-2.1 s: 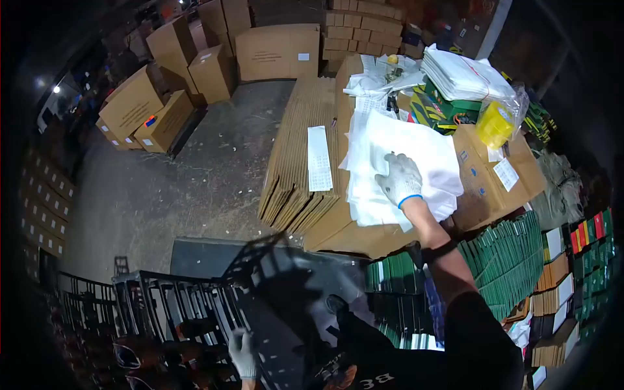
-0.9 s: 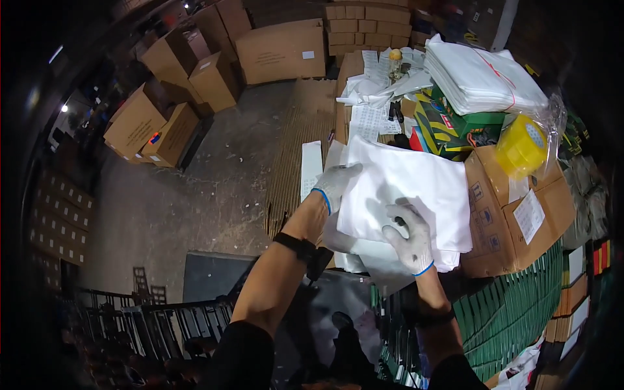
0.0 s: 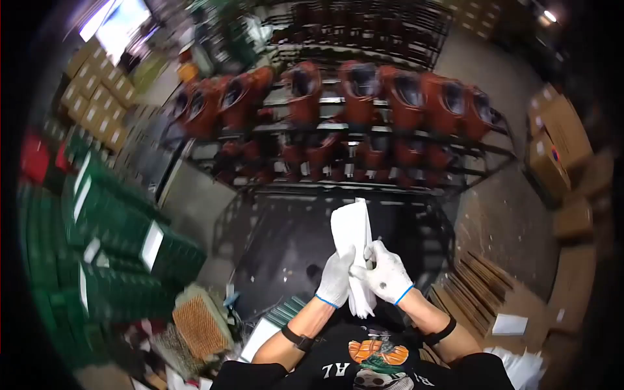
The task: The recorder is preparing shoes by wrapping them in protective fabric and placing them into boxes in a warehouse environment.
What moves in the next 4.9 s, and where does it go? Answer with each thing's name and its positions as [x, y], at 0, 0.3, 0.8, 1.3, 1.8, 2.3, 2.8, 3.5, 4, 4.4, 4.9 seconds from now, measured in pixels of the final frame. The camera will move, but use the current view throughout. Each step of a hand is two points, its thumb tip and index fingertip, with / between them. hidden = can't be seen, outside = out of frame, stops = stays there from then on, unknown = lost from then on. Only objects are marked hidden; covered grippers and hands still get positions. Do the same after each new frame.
bundle of white fabric bags: [353, 244] [264, 260] [248, 250] [242, 248] [235, 240] [238, 244] [233, 229] [229, 223] [240, 235] [238, 231] [232, 226]
brown leather shoe: hidden [218, 164] [218, 164] [227, 199] [232, 220] [243, 229] [249, 229] [224, 165] stops
brown leather shoe: hidden [245, 157] [245, 157] [245, 157] [245, 157] [245, 157] [245, 157] [245, 157] [238, 174] [244, 221] [244, 213]
white fabric bag: hidden hidden [248, 230] [238, 234] [231, 227] [226, 227] [226, 215] [216, 159] stops
white fabric bag: hidden hidden hidden hidden hidden hidden hidden hidden [238, 220] [225, 211] [227, 206]
left hand: [350, 247]/[361, 248] [271, 263]/[274, 260] [249, 247]/[253, 250] [245, 242]/[244, 244] [240, 240]/[241, 237] [246, 245]/[250, 245] [241, 237]/[242, 235] [233, 224]/[236, 224] [242, 234]/[242, 235] [241, 231]/[242, 227] [243, 235]/[245, 232]
right hand: [352, 266]/[367, 255] [275, 260]/[282, 259] [249, 208]/[244, 189] [234, 185]/[241, 192] [240, 210]/[250, 214] [252, 220]/[253, 223] [262, 238]/[266, 235] [238, 222]/[241, 219] [245, 177]/[249, 176] [261, 235]/[266, 229] [255, 209]/[258, 213]

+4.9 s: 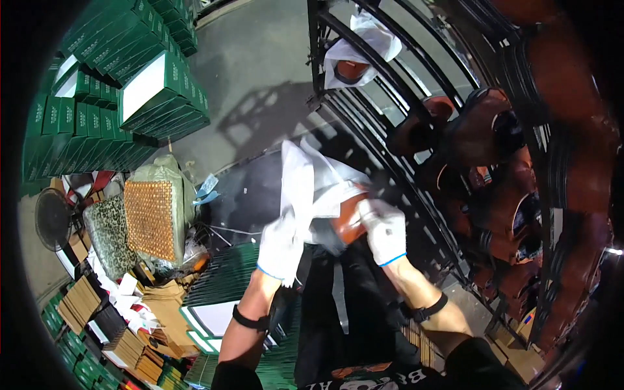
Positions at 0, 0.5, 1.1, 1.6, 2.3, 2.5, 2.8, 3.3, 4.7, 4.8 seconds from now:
bundle of white fabric bags: [296, 190] [313, 184] [299, 205] [327, 203] [336, 227] [325, 211] [327, 230] [338, 237] [369, 244] [356, 246]
brown leather shoe: [346, 214] [384, 99] stops
brown leather shoe: [419, 127] [419, 127] [394, 237] [351, 247] [416, 168] [403, 146] stops
brown leather shoe: [434, 171] [434, 171] [434, 171] [434, 171] [434, 171] [434, 171] [434, 171] [395, 303] [431, 171] [431, 171]
brown leather shoe: hidden hidden hidden hidden hidden hidden hidden [464, 217] [466, 201] [453, 227]
white fabric bag: [331, 185] [383, 101] stops
white fabric bag: hidden hidden [326, 222] [347, 219] [412, 168] [409, 142] stops
white fabric bag: hidden hidden hidden hidden hidden hidden [366, 243] [371, 252] [444, 181] [444, 181]
white fabric bag: hidden hidden hidden hidden hidden hidden hidden hidden [401, 253] [386, 256]
left hand: [306, 222]/[309, 213] [305, 188]/[314, 188] [304, 211]/[303, 203] [326, 232]/[324, 222] [336, 239]/[335, 234] [325, 219]/[329, 218] [332, 234]/[331, 225] [339, 253]/[339, 241] [374, 249]/[370, 238] [359, 251]/[354, 244]
right hand: [361, 207]/[357, 215] [327, 211]/[330, 206] [428, 256]/[418, 255] [352, 275]/[361, 277] [414, 184]/[413, 182] [351, 211]/[355, 207] [405, 199]/[437, 179] [421, 298]/[408, 294] [454, 201]/[462, 197] [452, 238]/[452, 240]

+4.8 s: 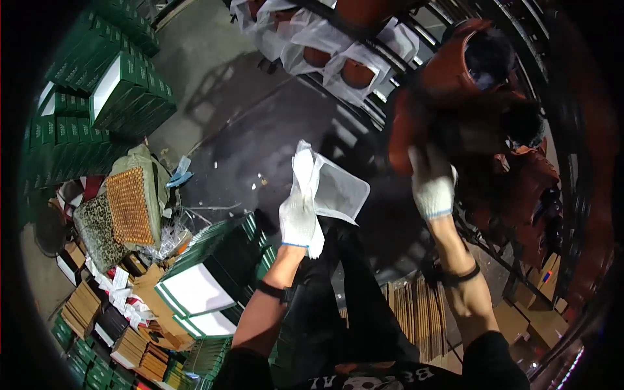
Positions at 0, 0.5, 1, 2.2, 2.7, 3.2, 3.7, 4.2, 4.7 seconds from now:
bundle of white fabric bags: [305, 185] [318, 185] [324, 189] [328, 198] [332, 211] [381, 220] [364, 232] [363, 232] [365, 217]
brown leather shoe: [409, 132] [353, 214] [355, 224] [396, 106] stops
brown leather shoe: hidden hidden hidden [437, 139] [419, 272] [399, 262] [433, 189] [427, 136] [427, 136]
brown leather shoe: hidden hidden hidden hidden [499, 187] [499, 187] [499, 187] [499, 187] [460, 294]
white fabric bag: [340, 191] [344, 179] [348, 178] [395, 110] stops
white fabric bag: hidden hidden hidden [365, 201] [345, 224] [392, 230] [428, 184] [430, 137] [430, 137]
left hand: [307, 189]/[305, 185] [319, 208]/[321, 191] [323, 217]/[323, 212] [326, 193]/[327, 191] [335, 217]/[334, 209] [371, 239]/[375, 223] [366, 242]/[366, 230] [363, 231]/[367, 219] [364, 224]/[364, 214]
right hand: [414, 148]/[419, 154] [353, 246]/[367, 246] [352, 256]/[352, 255] [402, 203]/[420, 179] [459, 278]/[448, 279] [402, 278]/[410, 278] [429, 215]/[429, 210] [428, 212]/[444, 198] [462, 298]/[447, 290]

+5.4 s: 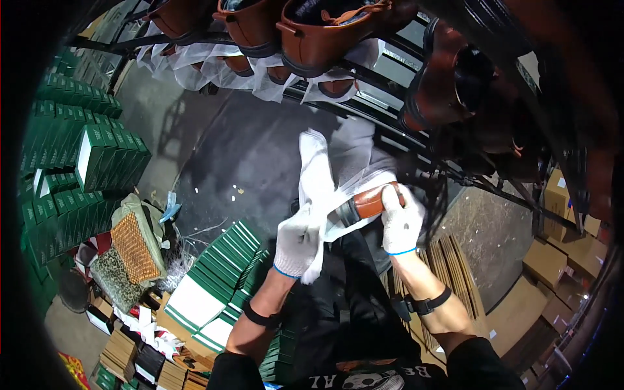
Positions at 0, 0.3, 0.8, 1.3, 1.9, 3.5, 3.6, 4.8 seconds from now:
bundle of white fabric bags: [315, 185] [313, 179] [334, 188] [349, 197] [364, 208] [410, 203] [413, 203] [392, 204]
brown leather shoe: [371, 195] [376, 108] [386, 122] stops
brown leather shoe: [414, 117] [413, 144] [407, 190] [398, 236] [412, 233] [431, 124] [431, 124] hidden
brown leather shoe: hidden hidden hidden hidden [462, 152] [428, 240] [431, 238] [441, 138]
brown leather shoe: hidden hidden hidden hidden [489, 167] [489, 167] [489, 167] [479, 198]
white fabric bag: [356, 166] [376, 98] [379, 126] stops
white fabric bag: hidden hidden [363, 197] [371, 182] [410, 194] [408, 122] stops
white fabric bag: hidden hidden hidden hidden hidden [422, 192] [431, 197] [431, 145]
left hand: [319, 227]/[324, 216] [319, 187]/[319, 177] [338, 188]/[337, 184] [357, 212]/[351, 197] [361, 245]/[363, 239] [411, 214]/[415, 200] [412, 215]/[415, 200] [397, 204]/[391, 192]
right hand: [380, 190]/[380, 191] [373, 128]/[375, 122] [414, 120]/[420, 121] [398, 260]/[394, 258] [414, 225]/[406, 224] [428, 267]/[434, 264] [431, 264]/[436, 263] [486, 216]/[483, 213]

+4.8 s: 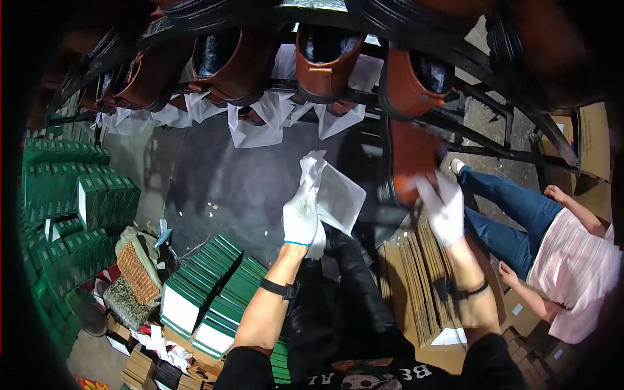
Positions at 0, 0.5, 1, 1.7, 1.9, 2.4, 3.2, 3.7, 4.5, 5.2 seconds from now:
bundle of white fabric bags: [311, 190] [343, 185] [346, 189] [299, 200] [294, 210] [288, 229] [348, 197] [319, 319] [294, 272] [246, 229]
brown leather shoe: [409, 161] [370, 231] [422, 137] [408, 135] [402, 134] [402, 134] [402, 134] [402, 134] hidden hidden
brown leather shoe: [414, 83] [414, 83] [414, 83] [424, 122] [401, 320] [363, 332] [411, 348] [390, 336] [452, 122] [452, 122]
brown leather shoe: [327, 63] [327, 63] [327, 63] [327, 63] [327, 63] [327, 63] [327, 63] [327, 63] [327, 63] [338, 46]
white fabric bag: [339, 197] [367, 176] [418, 136] [410, 142] [405, 146] [405, 146] hidden hidden hidden hidden
white fabric bag: hidden hidden hidden [335, 214] [330, 194] [341, 208] [366, 258] [405, 261] [456, 116] [456, 116]
left hand: [314, 189]/[311, 178] [347, 203]/[348, 197] [340, 197]/[342, 193] [299, 199]/[298, 185] [291, 210]/[293, 197] [292, 232]/[291, 200] [288, 236]/[311, 196] [326, 303]/[340, 273] [271, 250]/[283, 241] [238, 222]/[243, 209]
right hand: [422, 181]/[421, 178] [372, 248]/[380, 247] [406, 164]/[408, 162] [431, 151]/[435, 137] [479, 316]/[452, 314] [371, 356]/[376, 342] [401, 350]/[410, 340] [404, 302]/[400, 291] [334, 285]/[350, 237] [318, 73]/[346, 55]

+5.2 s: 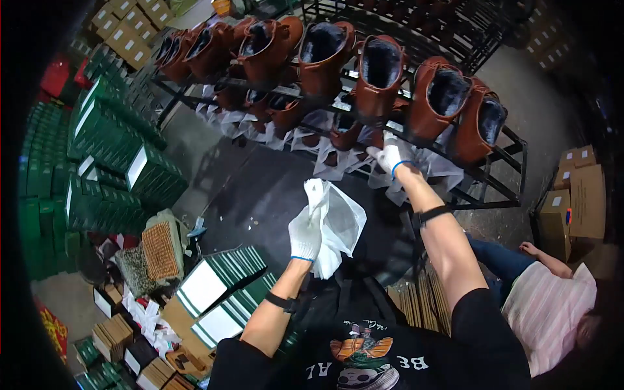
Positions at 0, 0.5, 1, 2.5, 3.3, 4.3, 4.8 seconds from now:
bundle of white fabric bags: [318, 216] [310, 217] [329, 206] [291, 222] [277, 193] [280, 188] [255, 200]
brown leather shoe: [382, 136] [354, 246] [358, 234] hidden hidden hidden hidden
brown leather shoe: [345, 129] [345, 129] [345, 129] [345, 129] [280, 217] hidden hidden
white fabric bag: [344, 216] [327, 204] [346, 202] [373, 146] [373, 146] [373, 146] hidden
white fabric bag: hidden hidden hidden [321, 206] [290, 190] [349, 142] hidden
left hand: [316, 210]/[318, 206] [310, 215]/[310, 211] [332, 209]/[334, 201] [281, 207]/[286, 207] [277, 198]/[280, 192] [279, 191]/[277, 195] [250, 188]/[252, 192]
right hand: [371, 147]/[384, 140] [400, 237]/[388, 241] [365, 242]/[372, 247] [346, 199]/[351, 185] [297, 249]/[306, 244] [287, 198]/[293, 188] [273, 126]/[285, 128]

